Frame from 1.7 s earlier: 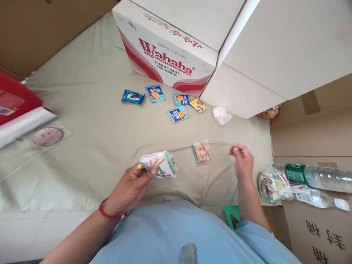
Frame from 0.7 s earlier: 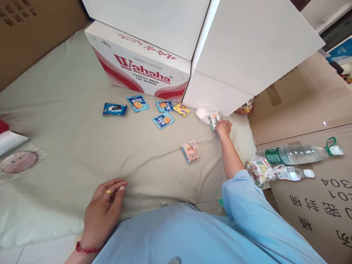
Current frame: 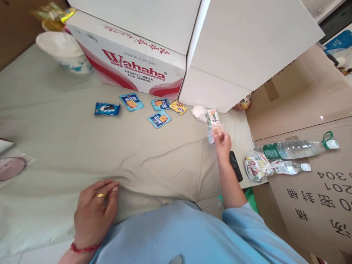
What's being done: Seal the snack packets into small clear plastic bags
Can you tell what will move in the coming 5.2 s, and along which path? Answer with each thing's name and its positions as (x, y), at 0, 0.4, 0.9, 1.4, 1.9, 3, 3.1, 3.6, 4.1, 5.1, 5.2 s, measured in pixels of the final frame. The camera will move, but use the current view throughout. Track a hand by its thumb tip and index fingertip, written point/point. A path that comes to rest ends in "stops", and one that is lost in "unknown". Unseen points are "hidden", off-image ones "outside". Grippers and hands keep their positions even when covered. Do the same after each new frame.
small wrapped orange and blue snack packet: (215, 133) (221, 117) stops
white paper cup: (65, 51) (65, 51) outside (141, 147) (165, 158) (154, 164) (157, 165) (238, 141) hidden hidden hidden
white plastic tub: hidden (41, 91) (41, 91) (41, 91) (41, 91) (41, 91) (41, 91) (41, 91) (41, 91) (66, 112) (90, 120)
bunch of assorted snack packets: (55, 15) (55, 15) (55, 15) (55, 15) (55, 15) (55, 15) (55, 15) (55, 15) (55, 15) (56, 96) (83, 103)
wad of clear plastic bags: hidden outside outside (144, 147) hidden (198, 111) stops
left hand: (117, 189)/(120, 185) (106, 197)/(109, 191) (25, 134)/(34, 141) (135, 161)/(137, 162) (152, 170)/(160, 167) (142, 184)/(152, 180) (144, 184)/(154, 181) (171, 179)/(179, 176) (140, 188)/(147, 182) (79, 124)/(82, 130) (94, 137)/(95, 139)
right hand: (215, 134)/(218, 130) (221, 115)/(222, 116) (200, 154)/(196, 152) (192, 156)/(189, 152) (162, 160)/(159, 155) (201, 108)/(210, 100) (203, 117)/(210, 106) (241, 148)/(240, 148) unknown

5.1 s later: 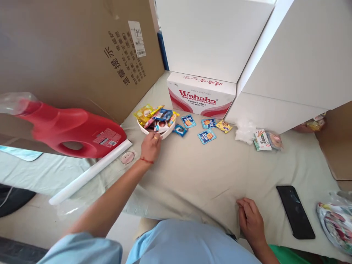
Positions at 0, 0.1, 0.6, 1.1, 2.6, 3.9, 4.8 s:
white plastic tub: (158, 128) (168, 134) (196, 133) (269, 172) (300, 160) stops
bunch of assorted snack packets: (157, 119) (168, 123) (183, 125) (196, 127) stops
small clear plastic bag: hidden hidden hidden hidden (214, 176) (207, 187) (205, 178)
left hand: (161, 136)/(161, 139) (168, 145)/(167, 146) (183, 141)/(187, 133) (203, 177)/(204, 177) (214, 192)/(208, 176) (192, 181)/(186, 180) (176, 169)/(170, 172)
right hand: (240, 206)/(235, 202) (240, 206)/(235, 202) (241, 198)/(236, 196) (292, 201)/(284, 187) (218, 184)/(220, 184) (222, 178)/(223, 179) (238, 179)/(239, 178)

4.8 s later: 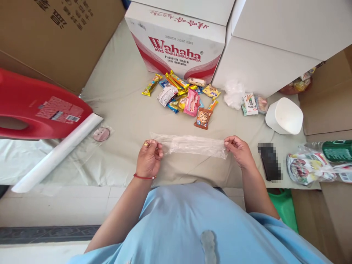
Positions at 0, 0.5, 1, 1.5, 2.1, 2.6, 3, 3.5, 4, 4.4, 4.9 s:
small clear plastic bag: (193, 146) (201, 147) (203, 172) (213, 136) (199, 155) (195, 150) (189, 151) (185, 152) (190, 151) (191, 154) (187, 153)
left hand: (159, 140)/(154, 144) (170, 161)/(175, 160) (196, 173)/(201, 172) (178, 149)/(179, 146) (189, 147)/(190, 148) (166, 134)/(168, 140) (171, 137)/(164, 134) (157, 137)/(149, 129) (175, 155)/(175, 141) (174, 155)/(172, 140) (172, 160)/(171, 143)
right hand: (225, 143)/(225, 142) (229, 137)/(228, 132) (212, 166)/(205, 152) (217, 147)/(217, 150) (212, 147)/(212, 151) (217, 138)/(217, 142) (211, 140)/(210, 142) (212, 142)/(212, 144) (217, 142)/(216, 145) (218, 128)/(217, 129) (214, 155)/(211, 151)

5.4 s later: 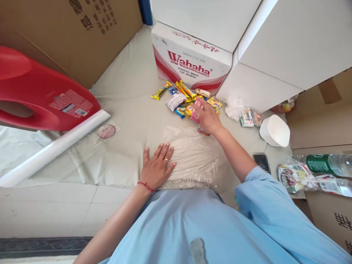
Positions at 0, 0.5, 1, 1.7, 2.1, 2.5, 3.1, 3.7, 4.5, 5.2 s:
small clear plastic bag: (191, 157) (191, 157) (191, 157) (191, 157) (191, 157) (191, 157) (191, 157) (191, 157) (188, 155) (187, 148)
pink snack packet: (196, 111) (208, 132) (183, 155) (188, 156) (188, 156) (188, 156) (188, 156) (185, 150) (188, 152) (188, 152)
blue cracker packet: hidden (198, 113) (198, 113) (198, 113) (199, 113) (204, 127) (189, 156) (190, 150) stops
left hand: (174, 163)/(175, 148) (174, 162)/(176, 148) (168, 158)/(172, 146) (169, 156)/(172, 144) (169, 156)/(172, 144) (169, 156)/(173, 145) (169, 155)/(172, 144) (169, 156)/(172, 144) (157, 170)/(161, 171) (178, 159)/(186, 151)
right hand: (199, 114)/(193, 109) (209, 135)/(212, 136) (187, 164)/(183, 156) (214, 116)/(211, 114) (200, 115)/(199, 104) (206, 129)/(202, 123) (189, 165)/(185, 151) (190, 158)/(188, 143) (209, 171)/(206, 172) (192, 134)/(188, 129)

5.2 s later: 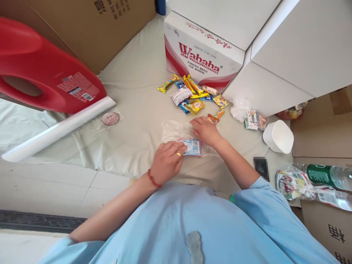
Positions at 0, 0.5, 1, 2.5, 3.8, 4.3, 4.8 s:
small clear plastic bag: (188, 143) (185, 147) (188, 147) (186, 145) (261, 138) (276, 130) hidden
pink snack packet: (190, 148) (190, 148) (187, 147) (186, 145) (263, 138) (276, 130) hidden
left hand: (179, 153)/(187, 146) (187, 153)/(193, 149) unknown
right hand: (195, 130)/(190, 124) (192, 141)/(192, 142) (193, 156)/(181, 153) (188, 141)/(186, 142) (271, 140)/(269, 132) (280, 129)/(279, 122) (262, 119)/(264, 119)

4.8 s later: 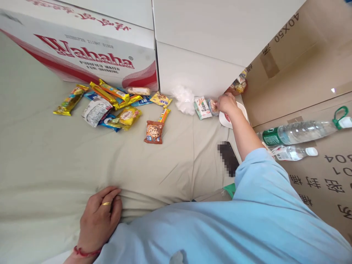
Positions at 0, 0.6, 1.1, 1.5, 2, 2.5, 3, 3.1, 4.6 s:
white and green snack packet: (202, 107) (202, 107) (202, 107) (202, 107) (202, 107) (196, 111) (200, 112) (204, 117) (132, 175)
small wrapped orange and blue snack packet: (214, 106) (211, 108) (226, 98) (236, 118) (234, 123) stops
left hand: (120, 198)/(123, 190) (118, 197)/(122, 190) (118, 198)/(122, 190) (118, 197)/(123, 190) (119, 198)/(124, 191) (118, 199)/(123, 191) (114, 200)/(120, 194) (113, 198)/(119, 191) (126, 165)/(129, 165)
right hand: (215, 103)/(218, 102) (207, 108)/(212, 105) (226, 97)/(232, 91) (239, 116)/(237, 112) (234, 122)/(229, 116) (198, 108)/(201, 108) (204, 111)/(208, 111) (210, 116)/(210, 116) (146, 175)/(142, 172)

